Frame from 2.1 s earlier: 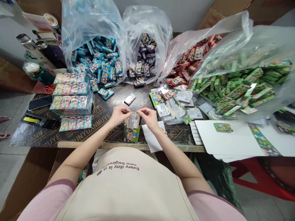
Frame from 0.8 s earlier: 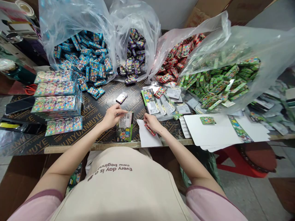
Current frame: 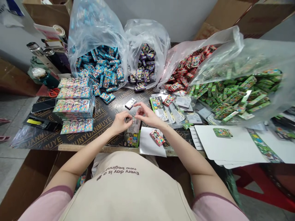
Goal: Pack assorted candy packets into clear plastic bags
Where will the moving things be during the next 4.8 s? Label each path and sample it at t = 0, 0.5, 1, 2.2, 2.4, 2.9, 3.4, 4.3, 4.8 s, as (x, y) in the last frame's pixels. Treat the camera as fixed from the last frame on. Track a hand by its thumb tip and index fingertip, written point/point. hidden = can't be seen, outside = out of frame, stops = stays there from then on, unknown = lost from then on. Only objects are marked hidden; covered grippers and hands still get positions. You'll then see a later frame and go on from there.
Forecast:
clear plastic bag with printed card and candy: (133, 133) (133, 132) (121, 123) (123, 130) (122, 130) (121, 131) (121, 131) (119, 131) (117, 131)
white sticker sheet: (152, 142) (152, 142) (152, 141) (153, 142) (152, 141) (149, 135) (143, 117) (140, 117) (140, 117)
red candy packet: (158, 137) (158, 137) (157, 137) (157, 137) (156, 137) (154, 132) (153, 118) (153, 127) (154, 132)
left hand: (133, 120)/(132, 120) (135, 119)/(135, 118) (124, 139)/(132, 130) (123, 117)/(120, 116) (124, 116)/(122, 115) (122, 119)/(123, 119) (125, 119)/(121, 118) (119, 118)/(122, 119) (120, 119)/(119, 118)
right hand: (134, 117)/(133, 107) (135, 115)/(134, 109) (153, 128)/(154, 129) (154, 128)/(154, 131) (156, 130)/(153, 132) (158, 125)/(154, 125) (136, 112)/(137, 111) (124, 110)/(129, 107) (118, 117)/(119, 109)

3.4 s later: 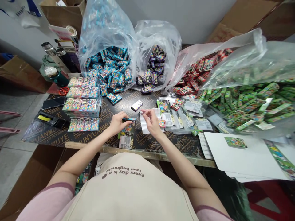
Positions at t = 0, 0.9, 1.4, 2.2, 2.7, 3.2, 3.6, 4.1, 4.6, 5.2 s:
clear plastic bag with printed card and candy: (127, 134) (125, 134) (124, 134) (106, 123) (82, 127) (83, 124) stops
white sticker sheet: (151, 121) (148, 121) (148, 121) (148, 120) (145, 125) (148, 132) (152, 131) (155, 134) (152, 135) (152, 135)
red candy packet: (161, 123) (162, 132) (162, 137) stops
clear plastic bag with printed card: hidden hidden hidden hidden hidden (167, 112) (165, 114) (179, 112) (128, 117) (128, 130)
left hand: (132, 122)/(128, 121) (126, 120)/(128, 121) (127, 122)/(126, 121) (106, 128)/(104, 123) (93, 132)/(95, 125) (116, 127)/(116, 122) (142, 123)/(140, 119) (146, 125)/(143, 124) (129, 115)/(137, 113) (135, 130)/(139, 121)
right hand: (143, 115)/(145, 114) (131, 112)/(136, 110) (125, 119)/(126, 111) (139, 114)/(141, 111) (142, 131)/(143, 123) (162, 122)/(167, 115) (165, 125)/(173, 117) (185, 122)/(183, 116) (133, 130)/(127, 121) (132, 129)/(133, 122)

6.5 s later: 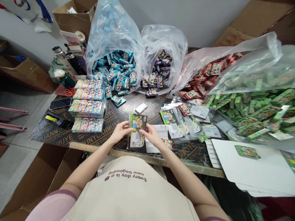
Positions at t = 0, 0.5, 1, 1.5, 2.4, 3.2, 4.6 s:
clear plastic bag with printed card: (137, 130) (137, 137) (139, 137) (139, 139) (124, 127) (122, 135) (126, 126)
blue candy packet: hidden (122, 102) (122, 102) (122, 102) (116, 99) (129, 113) (141, 120)
left hand: (134, 129)/(134, 124) (133, 122)/(134, 124) (138, 126)/(137, 124) (137, 130)/(137, 132) (124, 133)/(123, 127) (131, 140)/(134, 124) (134, 132)/(131, 112)
right hand: (138, 130)/(138, 125) (143, 121)/(143, 119) (144, 126)/(142, 124) (147, 132)/(144, 128) (116, 102)/(117, 95) (127, 115)/(131, 104) (142, 128)/(142, 111)

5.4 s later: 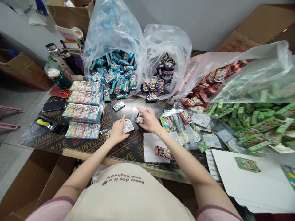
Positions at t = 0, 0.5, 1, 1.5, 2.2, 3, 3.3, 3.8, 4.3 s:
purple candy packet with white back: (140, 118) (137, 123) (134, 130) (134, 130) hidden hidden hidden hidden hidden
red candy packet: (186, 117) (186, 117) (184, 116) (148, 118) (142, 125) (140, 126) hidden hidden hidden
handful of green candy packets: hidden hidden hidden hidden hidden hidden hidden (226, 109) (208, 109)
left hand: (127, 133)/(125, 115) (130, 133)/(128, 113) (127, 136)/(129, 119) (126, 137)/(131, 121) (128, 135)/(129, 115) (131, 136)/(130, 114) (133, 134)/(132, 115) (131, 134)/(134, 120) (132, 134)/(134, 120)
right hand: (140, 123)/(137, 107) (137, 133)/(138, 114) (183, 118)/(190, 109) (149, 121)/(147, 111) (142, 132)/(139, 116) (138, 137)/(140, 114) (166, 119)/(170, 109) (210, 107)/(233, 103) (206, 113)/(217, 105)

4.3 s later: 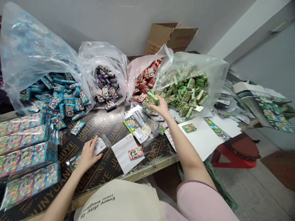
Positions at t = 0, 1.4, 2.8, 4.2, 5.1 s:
clear plastic bag with printed card: (88, 153) (76, 163) (97, 170) (99, 171) (100, 172)
green candy packet: (153, 97) (96, 155) (94, 155) hidden hidden
handful of green candy packets: (150, 101) (129, 115) stops
left hand: (100, 151)/(97, 136) (97, 149)/(99, 146) (83, 156)/(89, 157) (97, 155)/(101, 153) (97, 154)/(101, 153)
right hand: (150, 105)/(154, 96) (98, 165)/(86, 147) (96, 147)/(100, 142) (118, 141)/(115, 136) (128, 142)/(126, 143)

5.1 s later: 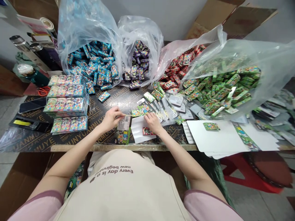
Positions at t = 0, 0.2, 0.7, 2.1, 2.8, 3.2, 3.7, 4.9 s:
white sticker sheet: (143, 130) (141, 125) (140, 127) (140, 125) (137, 121) stops
red candy packet: (148, 131) (145, 126) stops
clear plastic bag with printed card: (123, 130) (123, 129) (122, 129) (111, 125) (122, 129) (120, 130) (120, 131) (65, 124)
left hand: (123, 116)/(126, 117) (123, 116)/(126, 117) (121, 119)/(122, 118) (114, 135)/(121, 129) (123, 119)/(123, 114) (123, 119)/(124, 119) (121, 119)/(119, 120) (80, 130)/(82, 124)
right hand: (147, 119)/(144, 120) (147, 120)/(144, 122) (124, 115)/(126, 115) (145, 111)/(145, 114) (129, 112)/(129, 106) (130, 119)/(127, 117) (118, 119)/(122, 118) (143, 113)/(144, 113)

